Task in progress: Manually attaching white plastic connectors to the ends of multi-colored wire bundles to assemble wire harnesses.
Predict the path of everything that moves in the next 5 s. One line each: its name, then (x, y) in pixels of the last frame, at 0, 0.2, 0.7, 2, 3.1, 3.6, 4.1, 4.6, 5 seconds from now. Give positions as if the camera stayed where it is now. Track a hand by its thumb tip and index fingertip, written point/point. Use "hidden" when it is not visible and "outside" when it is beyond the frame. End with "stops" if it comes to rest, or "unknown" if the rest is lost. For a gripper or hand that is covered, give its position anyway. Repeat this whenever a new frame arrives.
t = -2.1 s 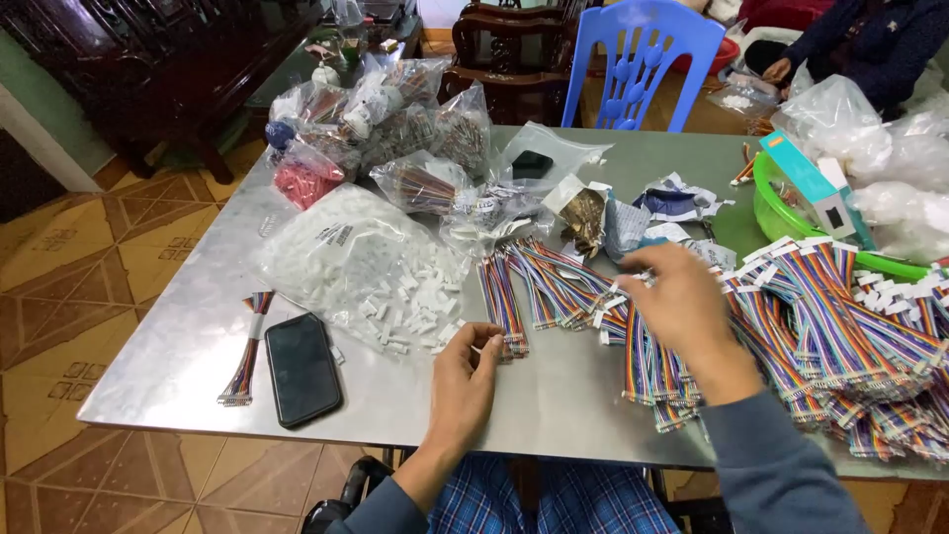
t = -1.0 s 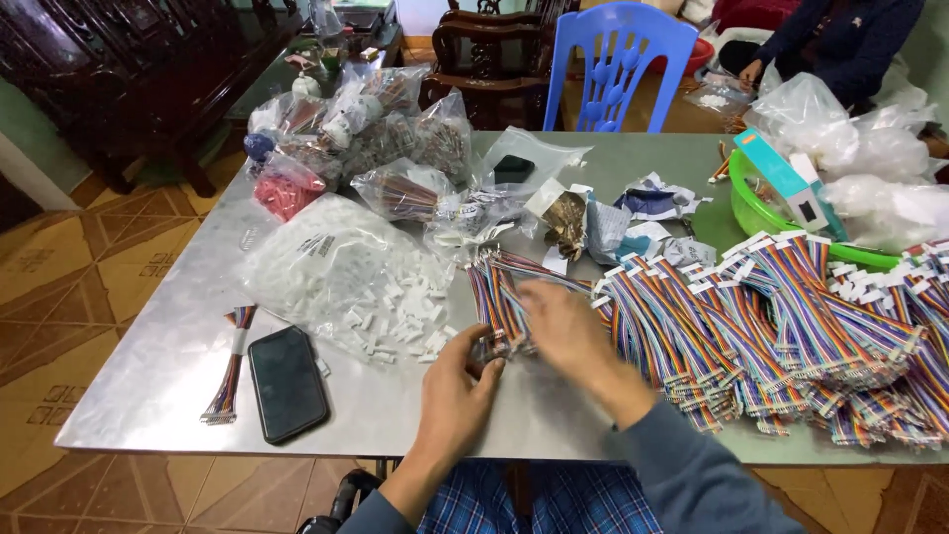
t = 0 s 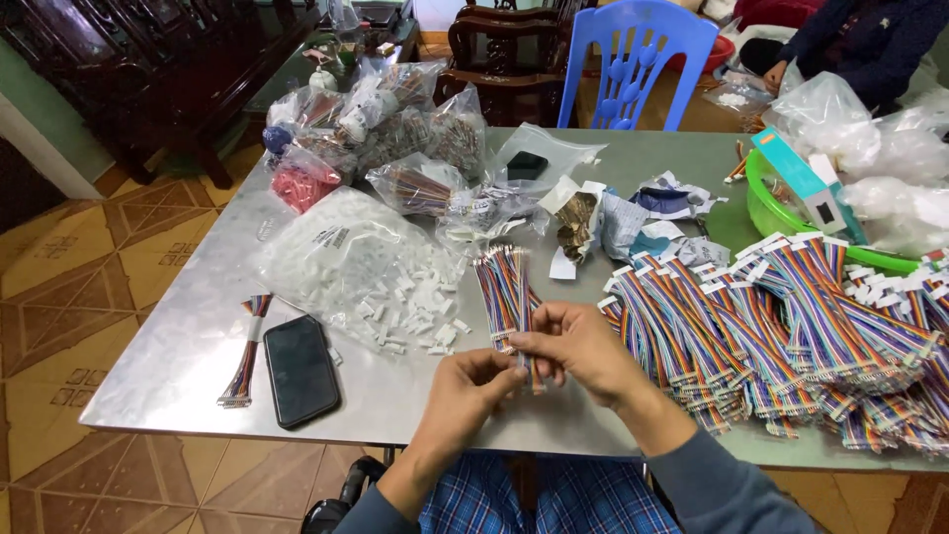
rainbow ribbon wire bundle: (523, 319) (510, 322) (520, 326) (549, 330) (553, 400) (558, 400) (584, 377) (579, 374) (573, 364)
small white plastic connector: hidden hidden hidden hidden hidden hidden hidden (460, 317) (499, 340)
left hand: (524, 370)/(523, 379) (515, 371)/(513, 387) (517, 369)/(512, 388) (528, 376)/(521, 391) (517, 355)/(514, 363) (516, 354)/(512, 367) (458, 335)/(462, 318) (471, 312)/(473, 306) (495, 338)/(502, 337)
right hand: (511, 340)/(529, 346) (530, 334)/(517, 357) (516, 369)/(522, 374) (525, 361)/(527, 357) (515, 375)/(530, 381) (518, 378)/(522, 376) (541, 350)/(546, 348) (530, 361)/(533, 360) (534, 356)/(529, 359)

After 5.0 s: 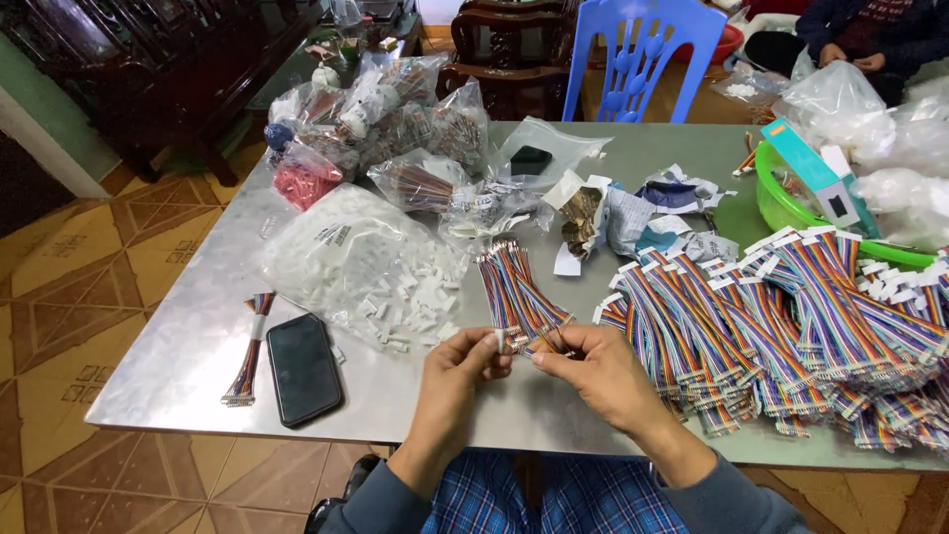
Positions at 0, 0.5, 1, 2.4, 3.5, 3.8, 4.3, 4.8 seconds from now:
rainbow ribbon wire bundle: (574, 365) (566, 365) (568, 364) (563, 364) (559, 362) (555, 361) (551, 367) (539, 371)
small white plastic connector: (500, 341) (519, 348) (519, 350) (521, 354) (519, 346) stops
left hand: (495, 339)/(502, 338) (513, 347)/(520, 332) (514, 346)/(521, 336) (515, 360)/(518, 339) (514, 355)/(517, 349) (512, 343)/(517, 360) (511, 341)/(514, 359) (514, 345)/(511, 368)
right hand: (534, 356)/(530, 360) (531, 359)/(543, 376) (532, 359)/(553, 378) (528, 364)/(533, 374) (529, 356)/(529, 374) (524, 355)/(526, 372) (520, 354)/(520, 366) (522, 354)/(519, 372)

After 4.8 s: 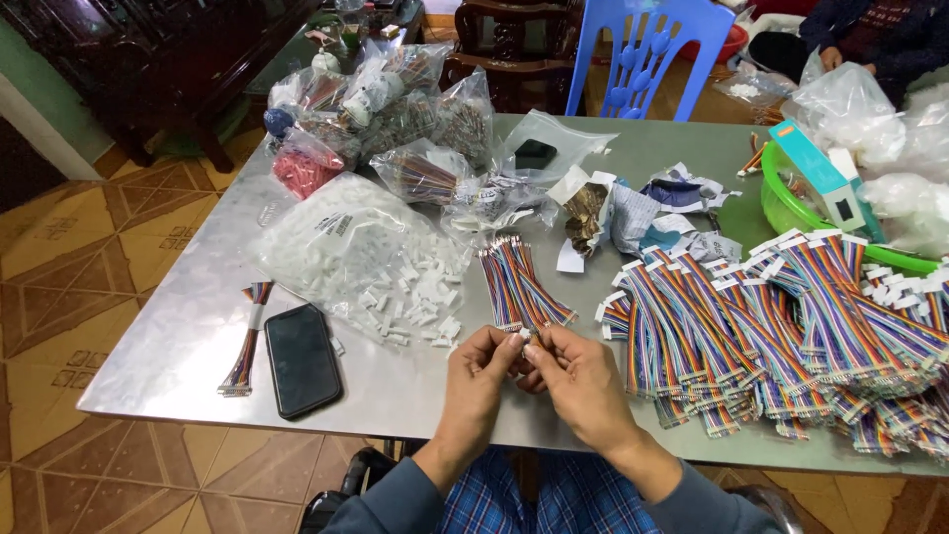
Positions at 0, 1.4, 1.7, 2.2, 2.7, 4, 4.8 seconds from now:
rainbow ribbon wire bundle: (543, 365) (516, 309) (516, 307) (522, 308) (523, 311) (546, 398) (569, 399)
small white plastic connector: (525, 335) (502, 239) (500, 237) (514, 239) (515, 243) (523, 335) (523, 338)
left hand: (519, 338)/(514, 361) (538, 365)/(532, 376) (536, 364)/(527, 373) (542, 371)/(532, 371) (541, 366)/(532, 374) (524, 341)/(512, 319) (526, 339)/(515, 341)
right hand: (525, 348)/(522, 366) (524, 355)/(532, 358) (529, 343)/(533, 355) (521, 353)/(530, 353) (520, 346)/(525, 345) (515, 356)/(519, 356) (524, 357)/(527, 362)

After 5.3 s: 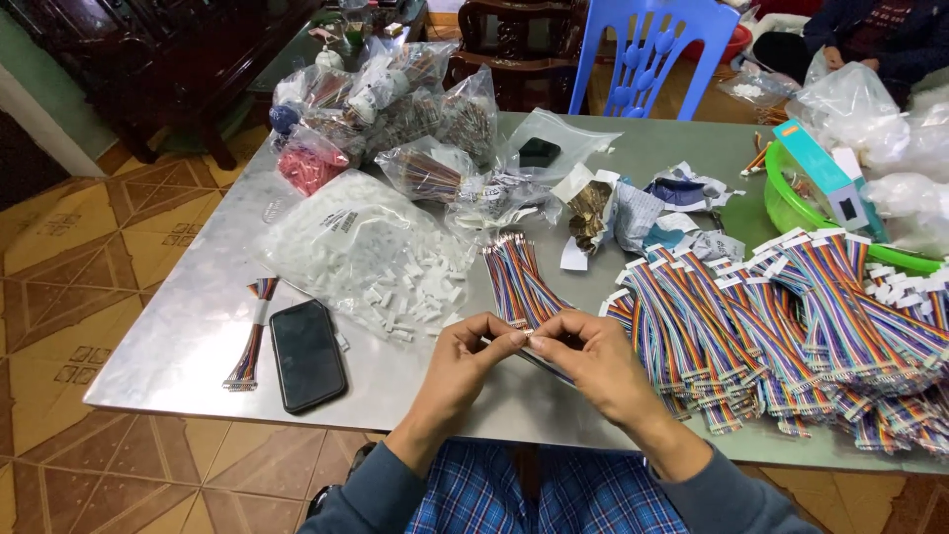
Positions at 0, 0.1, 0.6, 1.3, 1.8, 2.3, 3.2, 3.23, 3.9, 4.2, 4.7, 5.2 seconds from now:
rainbow ribbon wire bundle: (568, 377) (569, 378) (578, 379) (571, 377) (570, 382) (575, 380) (567, 369) (567, 369) (566, 370) (562, 370) (554, 369) (551, 368)
left hand: (530, 336)/(524, 336) (528, 329)/(523, 332) (511, 339)/(521, 322) (519, 339)/(526, 326) (520, 340)/(526, 322) (526, 343)/(529, 324) (528, 347)/(529, 327) (528, 346)/(528, 327) (525, 343)/(526, 326) (523, 344)/(524, 327) (521, 336)/(525, 343) (529, 340)/(528, 355)
right hand: (531, 343)/(527, 345) (531, 342)/(525, 342) (544, 336)/(542, 332) (540, 333)/(536, 330) (535, 340)/(533, 339) (539, 341)/(538, 339) (540, 338)/(534, 342) (539, 338)/(532, 342) (535, 345)/(532, 342) (535, 346)/(530, 342) (533, 340)/(529, 341) (535, 344)/(531, 353)

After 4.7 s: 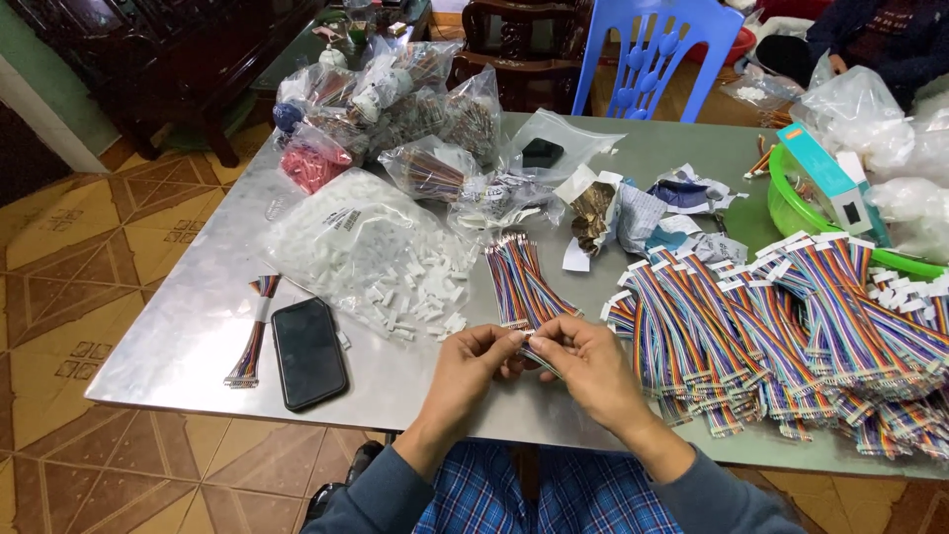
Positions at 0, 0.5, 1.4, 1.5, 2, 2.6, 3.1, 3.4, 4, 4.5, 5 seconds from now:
rainbow ribbon wire bundle: (555, 369) (551, 368) (560, 376) (562, 381) (602, 344) (676, 321) hidden hidden hidden hidden hidden
rainbow ribbon wire bundle: hidden hidden hidden hidden (544, 288) (553, 287) (535, 286) (531, 289) (533, 298) (555, 307) (570, 326)
small white plastic connector: (526, 337) (531, 338) (519, 325) (518, 325) (559, 282) (637, 266) hidden hidden hidden hidden hidden
left hand: (521, 336)/(526, 344) (530, 341)/(529, 355) (516, 327)/(520, 340) (512, 324)/(517, 338) (490, 305)/(505, 321) (515, 325)/(513, 316) (537, 339)/(530, 331) (528, 341)/(526, 341) (524, 338)/(530, 348) (536, 349)/(536, 361) (550, 379)/(550, 382)
right hand: (533, 341)/(530, 342) (535, 345)/(532, 354) (530, 352)/(533, 340) (532, 354)/(528, 347) (580, 314)/(584, 321) (569, 307)/(566, 300) (536, 334)/(538, 331) (536, 329)/(529, 327) (529, 334)/(533, 338) (529, 346)/(534, 338) (555, 323)/(559, 317)

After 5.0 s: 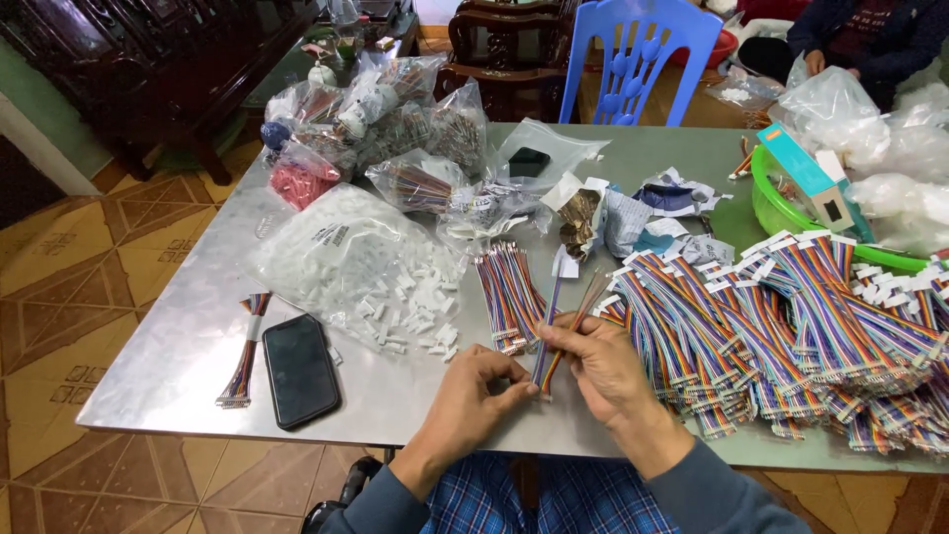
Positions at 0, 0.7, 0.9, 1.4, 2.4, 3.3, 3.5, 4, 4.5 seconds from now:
rainbow ribbon wire bundle: (558, 335) (546, 401) (545, 406) (570, 406) (583, 375) (582, 368) (579, 363) (562, 357) (564, 360)
small white plastic connector: hidden hidden hidden hidden (446, 351) (503, 335) (508, 334) (515, 336) (516, 342)
left hand: (540, 389)/(539, 392) (518, 350)/(517, 353) (514, 348)/(512, 357) (526, 353)/(517, 352) (463, 357)/(448, 348) (501, 336)/(500, 332) (509, 341)/(507, 326) (511, 339)/(514, 325) (514, 341)/(515, 328)
right hand: (543, 333)/(547, 326) (517, 360)/(530, 365) (513, 365)/(528, 372) (522, 378)/(525, 370) (537, 347)/(540, 344) (534, 345)/(536, 346) (535, 345)/(538, 348) (528, 346)/(524, 351) (528, 349)/(536, 363)

